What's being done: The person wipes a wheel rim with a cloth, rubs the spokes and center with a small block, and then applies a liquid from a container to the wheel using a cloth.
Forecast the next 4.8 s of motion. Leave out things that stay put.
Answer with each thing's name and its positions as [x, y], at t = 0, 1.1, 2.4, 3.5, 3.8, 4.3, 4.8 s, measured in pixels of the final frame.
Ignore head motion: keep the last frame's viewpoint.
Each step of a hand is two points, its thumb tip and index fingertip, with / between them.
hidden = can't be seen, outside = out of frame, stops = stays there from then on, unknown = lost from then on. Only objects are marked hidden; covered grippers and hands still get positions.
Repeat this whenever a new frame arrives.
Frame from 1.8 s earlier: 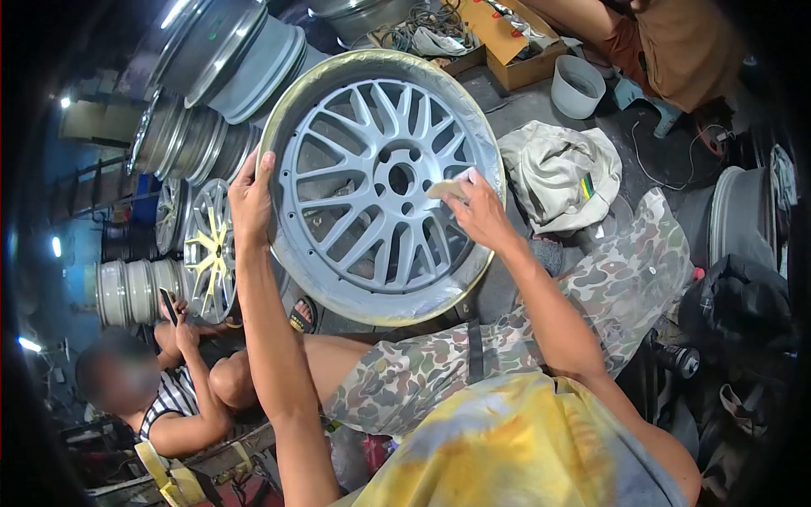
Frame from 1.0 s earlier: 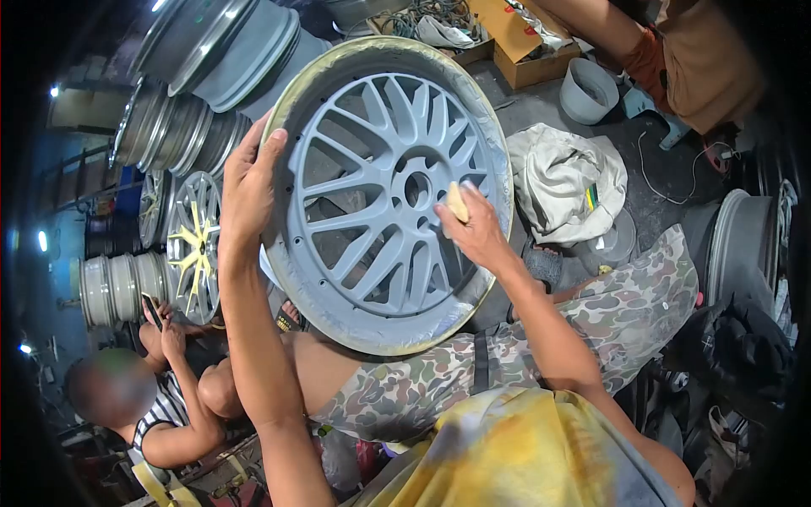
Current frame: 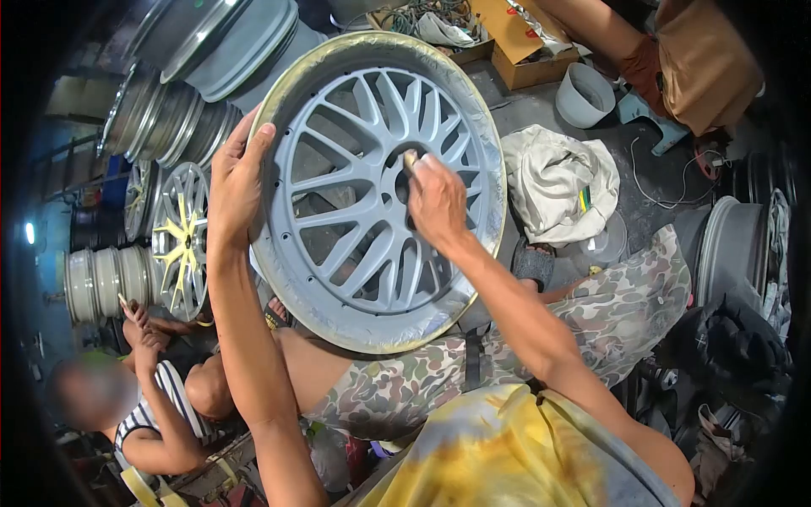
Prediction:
small folded tan sanding pad: [412, 160] [394, 188] [407, 170] [392, 205] [419, 185] [403, 220] [397, 174]
right hand: [414, 175]/[411, 159] [407, 204]/[396, 188] [414, 185]/[405, 170] [407, 216]/[392, 201] [429, 201]/[421, 188] [414, 221]/[413, 221] [408, 193]/[403, 182]

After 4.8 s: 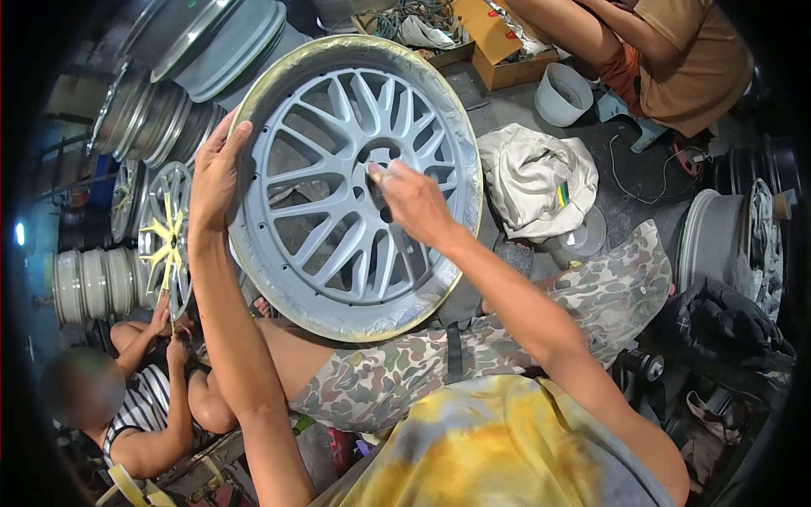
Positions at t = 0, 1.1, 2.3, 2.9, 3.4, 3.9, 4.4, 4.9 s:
grey primed multi-spoke wheel rim with taped lip: [359, 186] [357, 185] [351, 189] [347, 190] stops
small folded tan sanding pad: [375, 170] [371, 150] [414, 179] [407, 163] [419, 175] [417, 194] [412, 197] [411, 205]
right hand: [386, 188]/[381, 177] [367, 155]/[370, 170] [423, 191]/[416, 187] [425, 174]/[411, 165] [437, 188]/[428, 178] [433, 195]/[419, 193] [422, 195]/[415, 195] [424, 204]/[418, 201]

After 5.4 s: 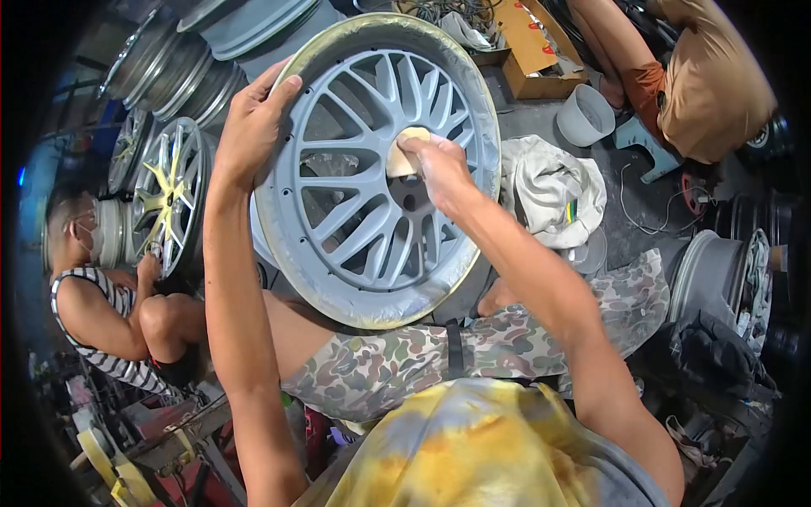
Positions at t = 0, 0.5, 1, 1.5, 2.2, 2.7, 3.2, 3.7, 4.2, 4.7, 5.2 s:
grey primed multi-spoke wheel rim with taped lip: [380, 170] [383, 170] [384, 170] [384, 171] [385, 169] [386, 168] [384, 169] [386, 170] [389, 170] [386, 164] [386, 141]
small folded tan sanding pad: [405, 151] [436, 190] [419, 213] [425, 192] [405, 201] [444, 181] [447, 119] [427, 237] [422, 226] [482, 202] [463, 202]
right hand: [398, 138]/[394, 139] [441, 195]/[437, 189] [433, 211]/[424, 201] [434, 198]/[426, 187] [418, 206]/[408, 198] [449, 196]/[442, 185] [442, 126]/[434, 119] [435, 246]/[428, 234] [424, 229]/[427, 222] [483, 186]/[478, 191] [451, 208]/[455, 192]

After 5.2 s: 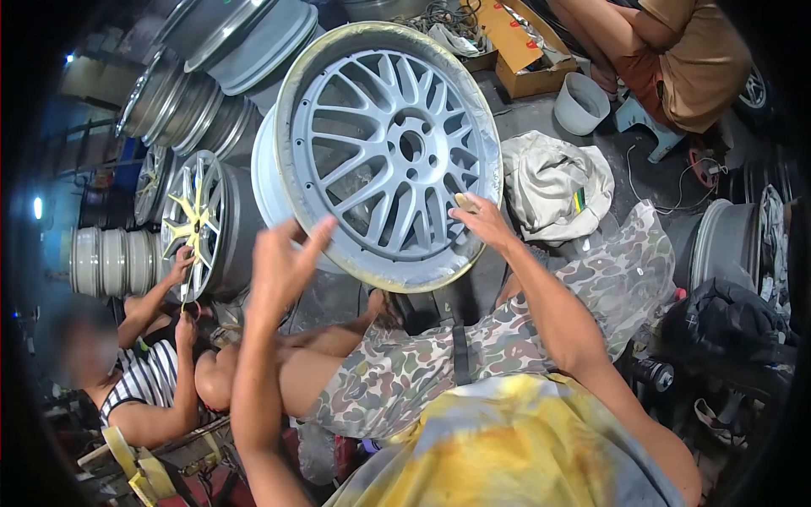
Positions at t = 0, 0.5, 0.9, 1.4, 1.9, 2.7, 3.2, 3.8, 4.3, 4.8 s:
grey primed multi-spoke wheel rim with taped lip: [388, 155] [376, 182] [366, 169] [361, 177] [370, 184] [360, 181] [370, 181] [360, 178] [356, 181] [367, 171]
small folded tan sanding pad: [465, 202] [450, 230] [398, 182] [454, 208] [415, 229] [396, 177] [355, 117] [324, 136] [311, 125] [323, 124]
left hand: [329, 220]/[319, 228] [265, 163]/[268, 182] [268, 107]/[249, 122] [275, 114]/[258, 121] [292, 111]/[275, 111] [306, 129]/[299, 99] [331, 140]/[325, 126] [313, 128]/[311, 120] [299, 105]/[299, 115] [310, 112]/[309, 112]
right hand: [452, 209]/[457, 194] [438, 236]/[446, 222] [404, 173]/[401, 182] [446, 204]/[447, 202] [409, 238]/[409, 222] [398, 174]/[392, 178] [347, 126]/[345, 127] [322, 135]/[330, 128] [384, 337]/[379, 323] [361, 338]/[362, 338]

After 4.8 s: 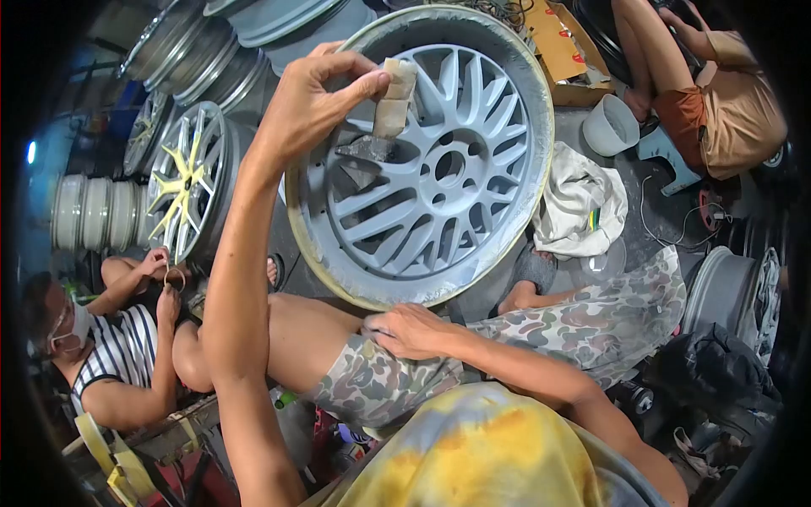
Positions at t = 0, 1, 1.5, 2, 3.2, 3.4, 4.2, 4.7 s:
grey primed multi-spoke wheel rim with taped lip: [419, 158] [417, 163] [419, 162] [421, 165] [431, 169] stops
small folded tan sanding pad: [394, 98] [405, 112] [450, 196] [433, 189] [435, 191] [436, 198] [465, 161] [464, 156]
left hand: [384, 80]/[376, 79] [382, 87]/[380, 88] [377, 68]/[367, 37] [377, 75]/[370, 40] [370, 88]/[372, 49] [367, 89]/[369, 51] [357, 92]/[359, 48] [356, 89]/[357, 45]
right hand: [378, 333]/[377, 332] [415, 94]/[397, 95] [455, 205]/[456, 201] [430, 186]/[434, 208] [453, 208]/[435, 191] [459, 201]/[455, 195] [475, 160]/[474, 176] [480, 154]/[460, 157]

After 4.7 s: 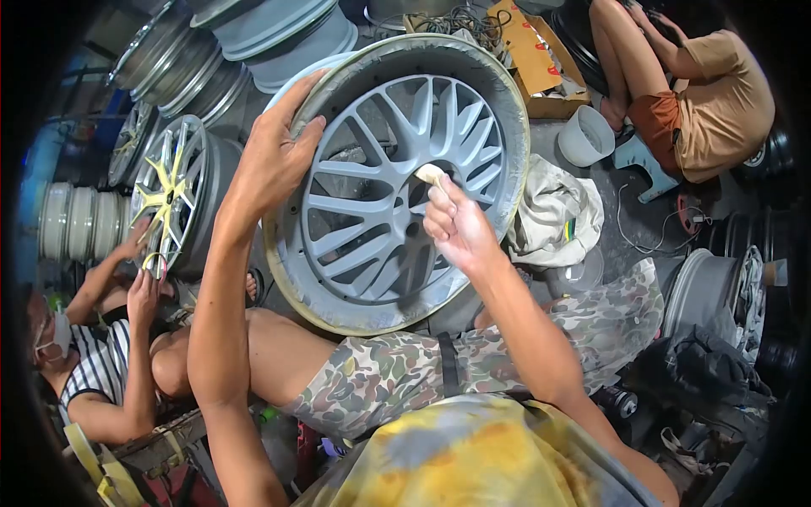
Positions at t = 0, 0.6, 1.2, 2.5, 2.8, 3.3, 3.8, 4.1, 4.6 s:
grey primed multi-spoke wheel rim with taped lip: [397, 188] [386, 192] stops
small folded tan sanding pad: [431, 175] [429, 182] [457, 182] [450, 178] [448, 181] [443, 214] [442, 217] [443, 216] [456, 231]
right hand: [446, 172]/[426, 176] [448, 179]/[436, 172] [479, 189]/[463, 173] [462, 173]/[448, 182] [470, 190]/[451, 175] [458, 226]/[443, 211] [460, 227]/[446, 212] [459, 225]/[445, 209] [471, 239]/[454, 222]

